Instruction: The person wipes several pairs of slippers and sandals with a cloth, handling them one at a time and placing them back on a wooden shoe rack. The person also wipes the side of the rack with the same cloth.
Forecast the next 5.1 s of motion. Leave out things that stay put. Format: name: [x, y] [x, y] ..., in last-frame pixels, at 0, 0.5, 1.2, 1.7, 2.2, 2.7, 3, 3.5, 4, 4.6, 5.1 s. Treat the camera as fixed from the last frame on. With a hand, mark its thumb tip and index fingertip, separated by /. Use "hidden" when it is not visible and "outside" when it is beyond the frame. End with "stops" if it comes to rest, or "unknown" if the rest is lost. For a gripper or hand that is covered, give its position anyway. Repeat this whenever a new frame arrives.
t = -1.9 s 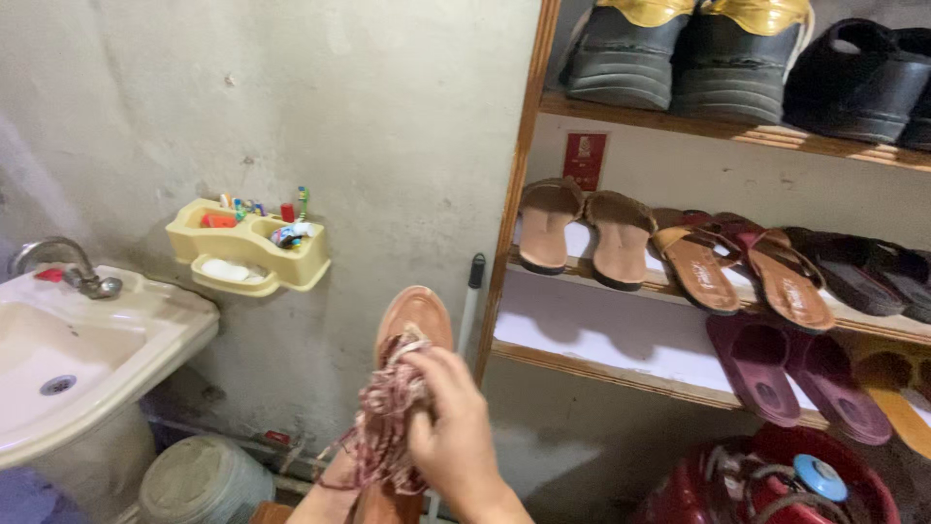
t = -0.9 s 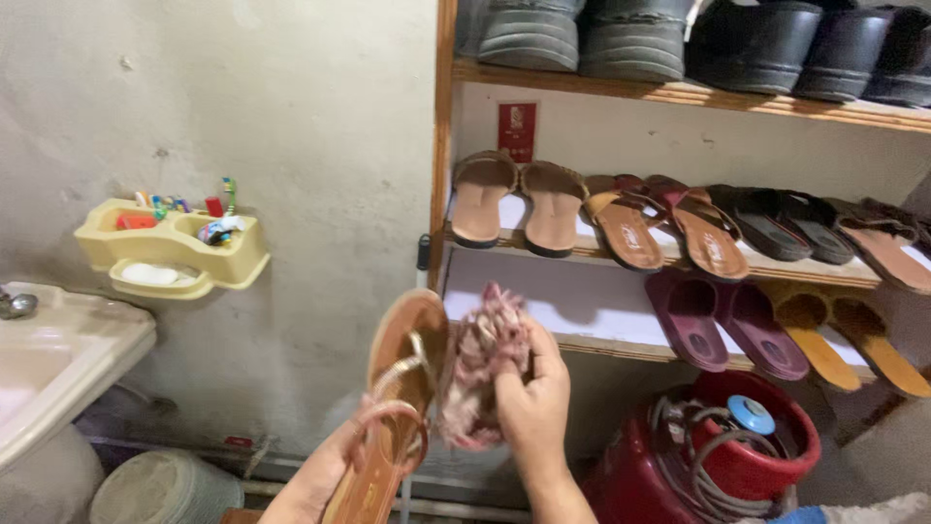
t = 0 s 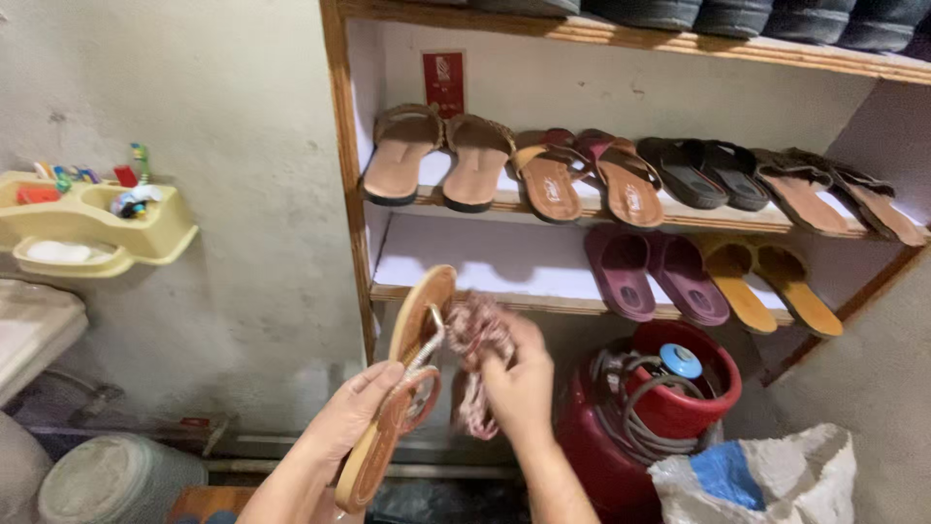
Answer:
red and white patterned cloth: [477, 349] [512, 311] [531, 373] [592, 378] [588, 322] [582, 317] [584, 315] [505, 349] [275, 380] [223, 462] [252, 485]
tan thin-strapped sandal: [399, 386] [446, 410] [470, 343] [511, 287] [554, 277] [568, 262] [567, 262] [573, 272] stops
left hand: [396, 367]/[420, 378] [474, 400]/[464, 366] [482, 324]/[498, 338] [518, 262]/[542, 276] [552, 273]/[544, 280] [560, 306]/[561, 280] [560, 324]/[568, 294] [486, 327]/[497, 314] [245, 359]/[279, 352] [203, 464]/[216, 463] outside
right hand: [485, 354]/[481, 313] [526, 329]/[519, 294] [532, 337]/[520, 313] [593, 376]/[589, 325] [585, 343]/[587, 298] [578, 328]/[579, 290] [585, 327]/[584, 290] [506, 344]/[523, 320] [262, 403]/[282, 338] [223, 466]/[206, 439] [249, 496]/[248, 467]

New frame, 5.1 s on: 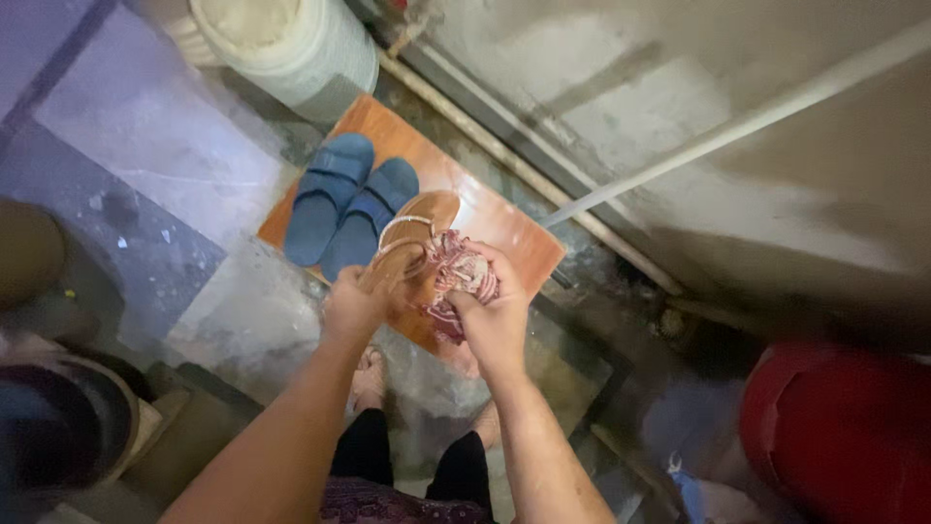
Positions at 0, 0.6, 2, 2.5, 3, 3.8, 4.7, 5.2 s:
red and white patterned cloth: [460, 279] [488, 330] hidden hidden hidden hidden hidden hidden
tan thin-strapped sandal: [409, 245] [435, 263] hidden hidden hidden hidden hidden hidden
left hand: [388, 287]/[360, 277] [411, 292]/[402, 279] unknown
right hand: [450, 293]/[463, 246] [481, 337]/[494, 297] unknown

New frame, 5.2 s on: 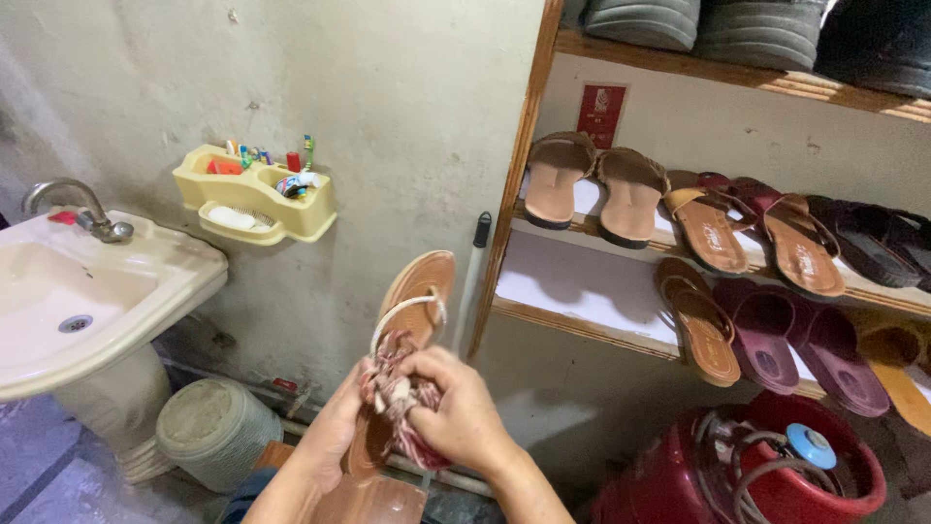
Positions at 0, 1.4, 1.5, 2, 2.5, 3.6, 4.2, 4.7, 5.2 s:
red and white patterned cloth: [399, 390] [467, 318] [426, 354] [488, 307] [457, 391] [475, 379] [598, 412] [613, 418] [677, 381]
tan thin-strapped sandal: [400, 357] [410, 392] [409, 385] [411, 395] [413, 386] [465, 366] [530, 401] [583, 365] [601, 329]
left hand: [368, 367]/[398, 359] [405, 383]/[427, 380] [400, 380]/[422, 374] [391, 378]/[424, 394] [382, 363]/[429, 390] [454, 366]/[476, 366] [519, 378]/[540, 405] [574, 351]/[605, 372] [622, 316]/[632, 353]
right hand: [418, 401]/[410, 373] [473, 341]/[463, 322] [447, 380]/[426, 364] [503, 310]/[502, 285] [468, 406]/[452, 397] [492, 402]/[481, 376] [617, 409]/[618, 397] [631, 441]/[621, 395] [692, 414]/[685, 372]

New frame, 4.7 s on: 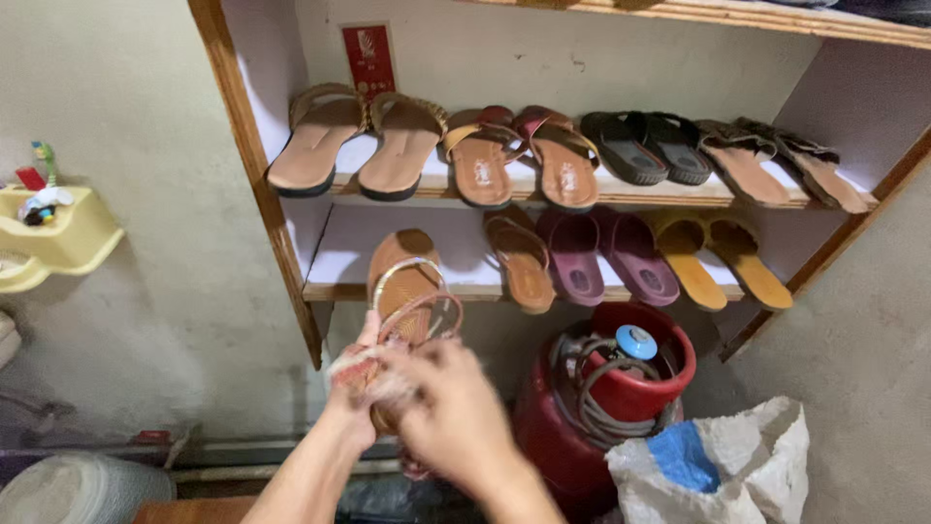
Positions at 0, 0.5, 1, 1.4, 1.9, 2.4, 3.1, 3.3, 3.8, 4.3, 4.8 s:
red and white patterned cloth: [375, 378] [452, 318] [466, 294] [468, 300] [450, 331] [419, 352] [146, 413] [53, 410] outside [57, 504] [159, 500]
tan thin-strapped sandal: [406, 320] [431, 277] [461, 258] [463, 257] [464, 248] stops
left hand: [363, 313]/[409, 325] [423, 262]/[453, 295] [446, 279]/[442, 264] [448, 293]/[450, 268] [444, 303]/[437, 267] [413, 401]/[429, 395] [110, 387]/[170, 369] [55, 404]/[119, 413] outside/[19, 468] [17, 494]/[52, 478] [157, 501]/[169, 499]
right hand: [399, 396]/[381, 352] [475, 345]/[454, 307] [481, 317]/[465, 294] [486, 316]/[469, 289] [477, 352]/[470, 313] [427, 327]/[428, 308] [158, 400]/[172, 349] [40, 439]/[48, 379] [19, 450]/[37, 429] [65, 479]/[71, 460] [147, 483]/[151, 471]

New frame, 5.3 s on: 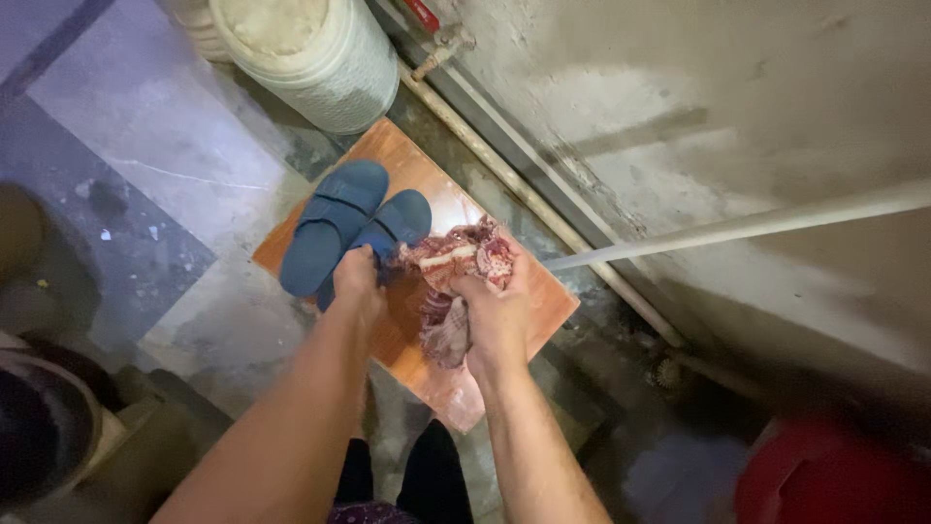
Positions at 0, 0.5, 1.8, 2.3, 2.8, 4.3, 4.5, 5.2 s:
red and white patterned cloth: [457, 284] [503, 285] hidden hidden hidden hidden hidden hidden
blue two-strap slipper: [378, 245] [413, 258] hidden hidden hidden hidden hidden hidden
left hand: [367, 249]/[371, 255] [396, 276]/[400, 272] unknown
right hand: [455, 277]/[488, 232] [496, 280]/[558, 243] unknown

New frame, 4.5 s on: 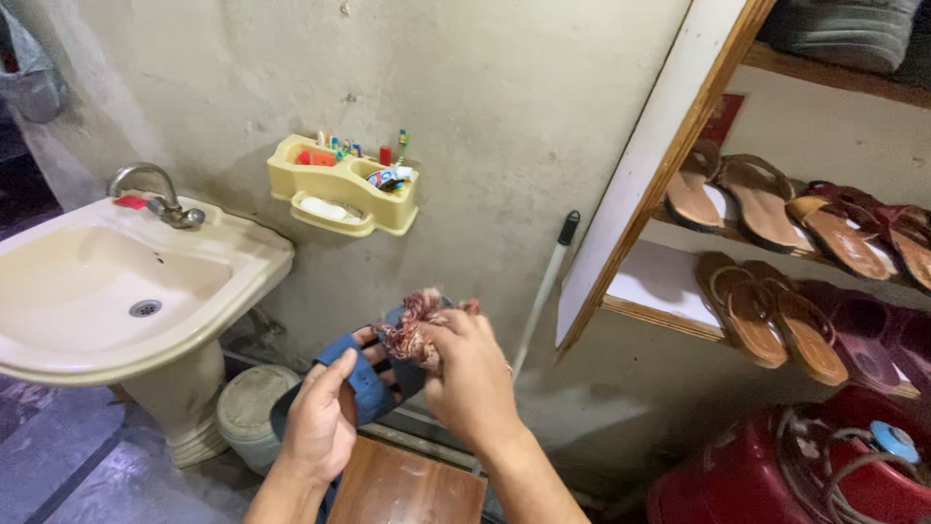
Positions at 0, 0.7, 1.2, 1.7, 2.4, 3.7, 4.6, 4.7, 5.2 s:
red and white patterned cloth: [416, 327] [409, 353] [536, 394] [682, 359] [664, 356] [592, 396] [637, 344] [620, 335] [601, 382]
blue two-strap slipper: [364, 373] [388, 344] [494, 333] [629, 351] [579, 377] [544, 374] [523, 366] [540, 376] [525, 381]
left hand: [350, 350]/[380, 330] [354, 344]/[379, 320] [458, 339]/[481, 319] [611, 355]/[578, 331] [543, 319]/[527, 321] [521, 338]/[511, 346] [473, 329]/[484, 343] [505, 332]/[512, 349] [490, 321]/[488, 336]
right hand: [444, 362]/[420, 323] [433, 413]/[426, 342] [515, 425]/[559, 349] [664, 367]/[668, 348] [659, 378]/[661, 340] [584, 404]/[582, 389] [646, 368]/[643, 335] [634, 368]/[631, 329] [630, 398]/[611, 383]

